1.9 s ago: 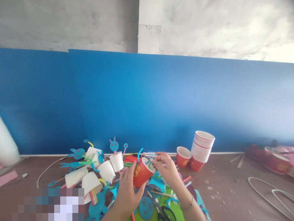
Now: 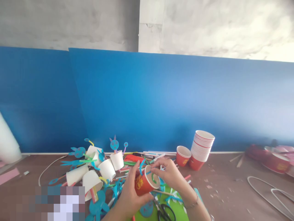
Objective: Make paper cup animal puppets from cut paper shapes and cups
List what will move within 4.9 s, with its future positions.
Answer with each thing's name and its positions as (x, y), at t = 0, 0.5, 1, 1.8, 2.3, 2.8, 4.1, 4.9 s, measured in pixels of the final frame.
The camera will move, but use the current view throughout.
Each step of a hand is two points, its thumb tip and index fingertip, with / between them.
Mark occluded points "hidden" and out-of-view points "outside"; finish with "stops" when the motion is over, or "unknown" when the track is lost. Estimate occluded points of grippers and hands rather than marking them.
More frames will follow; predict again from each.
red paper cup with straw arms: (147, 182) (146, 184) (143, 180) (140, 178) (141, 178) (136, 175) (137, 193) (141, 203)
blue paper rabbit face: (147, 207) (147, 207) (147, 207) (147, 207) (147, 207) (147, 207) (151, 168) (148, 170)
left hand: (149, 192)/(139, 164) (150, 190)/(146, 172) (147, 185)/(143, 172) (144, 182)/(142, 171) (144, 182)/(143, 170) (140, 175)/(137, 169) (142, 178)/(141, 171) (147, 182)/(147, 174)
right hand: (151, 169)/(151, 171) (149, 174)/(148, 175) (144, 171)/(147, 173) (144, 170)/(144, 177) (145, 171)/(145, 178) (154, 166)/(151, 169) (155, 164)/(155, 161) (153, 166)/(151, 163)

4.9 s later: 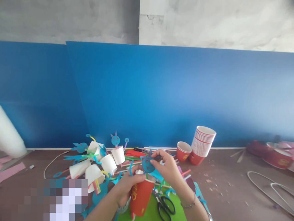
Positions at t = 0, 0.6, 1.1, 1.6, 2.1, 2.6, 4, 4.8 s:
red paper cup with straw arms: (142, 195) (140, 196) (141, 204) (140, 193) (140, 194) (143, 194) stops
blue paper rabbit face: (148, 164) (146, 169) (152, 179) (143, 164) (145, 165) (147, 165) (144, 169) (145, 169)
left hand: (147, 176)/(148, 168) (149, 175)/(146, 170) (151, 187)/(151, 179) (144, 168)/(145, 167) (146, 168)/(146, 169) (148, 175)/(148, 172) (147, 177)/(148, 169) (146, 179)/(147, 170)
right hand: (153, 160)/(152, 158) (150, 164)/(150, 162) (151, 168)/(151, 173) (153, 162)/(152, 159) (150, 170)/(150, 171) (148, 167)/(149, 167) (149, 171)/(150, 170) (149, 172)/(146, 171)

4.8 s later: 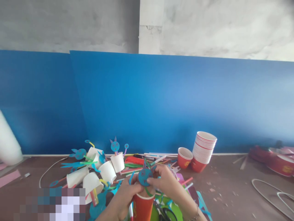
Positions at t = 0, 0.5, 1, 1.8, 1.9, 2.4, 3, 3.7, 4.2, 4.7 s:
red paper cup with straw arms: (143, 206) (143, 207) (143, 206) (140, 200) (141, 200) (144, 194) (143, 204) (146, 202) (144, 207) (143, 204)
blue paper rabbit face: (145, 177) (144, 175) (146, 176) (138, 171) (138, 170) (143, 167) (142, 171) (142, 171) (145, 178) (144, 175)
left hand: (147, 188)/(147, 179) (147, 181)/(147, 180) (148, 183)/(146, 181) (141, 171)/(141, 169) (142, 171)/(141, 169) unknown
right hand: (150, 181)/(147, 179) (149, 180)/(146, 179) (147, 181)/(149, 186) (145, 169)/(147, 184) (145, 170)/(148, 183) (145, 168)/(151, 177) (144, 171)/(149, 179) (146, 175)/(151, 180) (145, 182)/(146, 187) (144, 177)/(148, 186)

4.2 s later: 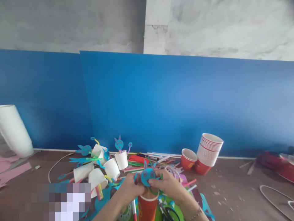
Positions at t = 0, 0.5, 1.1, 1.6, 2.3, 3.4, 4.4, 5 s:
red paper cup with straw arms: (147, 205) (146, 202) (147, 202) (148, 205) (145, 207) (146, 206) (141, 191) (147, 173)
blue paper rabbit face: (148, 177) (147, 174) (148, 173) (148, 174) (145, 176) (144, 173) (135, 167) (145, 153)
left hand: (146, 189)/(149, 183) (148, 183)/(147, 184) (150, 183)/(153, 179) (150, 189)/(152, 178) (145, 192)/(146, 186) (150, 180)/(150, 178) (141, 164)/(141, 163) (126, 155)/(123, 151)
right hand: (148, 181)/(150, 186) (148, 176)/(151, 185) (147, 175)/(148, 183) (148, 176)/(156, 185) (147, 178)/(154, 187) (148, 174)/(149, 175) (142, 193)/(136, 178) (147, 167)/(149, 174)

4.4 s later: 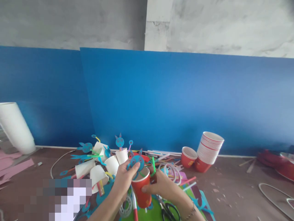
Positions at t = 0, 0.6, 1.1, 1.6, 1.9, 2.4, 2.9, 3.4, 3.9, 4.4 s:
red paper cup with straw arms: (142, 187) (148, 170) (144, 171) (143, 175) stops
blue paper rabbit face: (137, 163) (146, 152) (144, 155) (148, 160) stops
small clear tape roll: (125, 206) (125, 206) (125, 206) (128, 199) (129, 195) (131, 189) (139, 177) (139, 181) (140, 180) (141, 179)
left hand: (142, 161)/(142, 161) (126, 152)/(124, 148) (132, 176)/(135, 172) (133, 213)/(142, 205) (127, 213)/(135, 201) (129, 194)/(137, 185) (136, 181)/(139, 170) (141, 178)/(136, 180) (139, 181)/(137, 179) (140, 182)/(139, 179)
right hand: (143, 190)/(137, 176) (148, 164)/(150, 171) (149, 166)/(155, 159) (169, 208)/(163, 207) (169, 213)/(161, 207) (162, 197)/(159, 200) (142, 178)/(141, 174) (139, 185)/(139, 181) (140, 185)/(142, 186) (141, 185)/(142, 184)

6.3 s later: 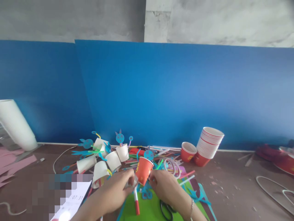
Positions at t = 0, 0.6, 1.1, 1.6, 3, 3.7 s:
small clear tape roll: (133, 183) (137, 177) hidden hidden hidden hidden
thin white double-sided tape ring: (172, 168) (172, 167) (171, 167) (152, 162) (172, 164) (177, 173)
left hand: (131, 188)/(132, 188) (140, 181)/(135, 177) (129, 192)/(134, 184) (141, 180)/(146, 161) (147, 180)/(147, 184) (144, 179)/(143, 180)
right hand: (153, 180)/(150, 184) (153, 167)/(150, 165) (173, 171)/(168, 170) (149, 169)/(148, 172) (173, 164)/(169, 167) (154, 192)/(149, 190)

